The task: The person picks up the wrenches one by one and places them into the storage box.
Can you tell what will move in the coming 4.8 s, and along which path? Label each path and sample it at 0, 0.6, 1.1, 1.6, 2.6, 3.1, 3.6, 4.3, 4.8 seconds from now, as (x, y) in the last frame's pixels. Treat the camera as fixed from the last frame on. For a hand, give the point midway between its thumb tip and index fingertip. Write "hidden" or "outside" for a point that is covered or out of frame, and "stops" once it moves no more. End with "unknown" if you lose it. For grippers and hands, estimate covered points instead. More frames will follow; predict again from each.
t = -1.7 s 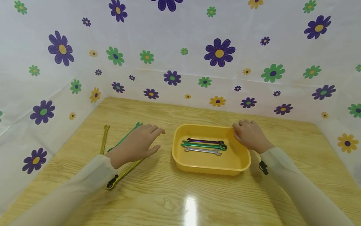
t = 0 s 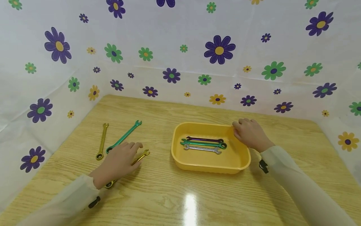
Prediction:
left hand: (139, 152) (134, 155) (132, 158) (132, 161) (131, 162) (129, 165) (124, 168) stops

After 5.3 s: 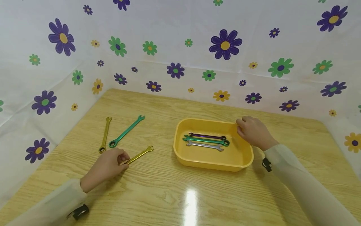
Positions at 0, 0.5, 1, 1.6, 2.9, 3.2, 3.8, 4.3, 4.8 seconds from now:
gold combination wrench: (131, 161) (131, 161) (131, 161) (133, 162) (133, 158) (133, 153) (141, 136) (161, 129) (181, 129)
left hand: (127, 161) (128, 161) (127, 161) (127, 162) (127, 158) (127, 153) (134, 138) (151, 133) (167, 132)

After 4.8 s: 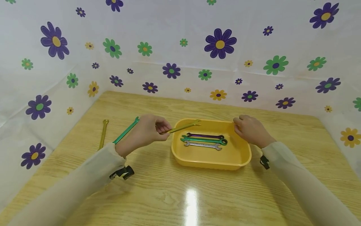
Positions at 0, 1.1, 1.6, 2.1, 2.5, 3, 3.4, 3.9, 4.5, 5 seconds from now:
gold combination wrench: (178, 129) (210, 138) (211, 141) (209, 143) (208, 145) (207, 147) (206, 150) stops
left hand: (164, 132) (193, 139) (196, 141) (195, 142) (196, 143) (196, 146) (195, 149) stops

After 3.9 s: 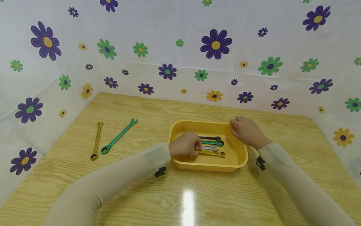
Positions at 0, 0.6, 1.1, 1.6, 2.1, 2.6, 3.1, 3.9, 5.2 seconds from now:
left hand: (192, 150) (191, 149) (192, 149) (196, 140) (191, 131) (163, 116) (132, 108) (100, 119) (98, 144)

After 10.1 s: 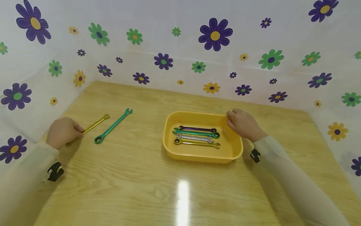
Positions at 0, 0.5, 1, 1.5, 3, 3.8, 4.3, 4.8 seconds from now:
left hand: (85, 133) (90, 130) (89, 132) (89, 130) stops

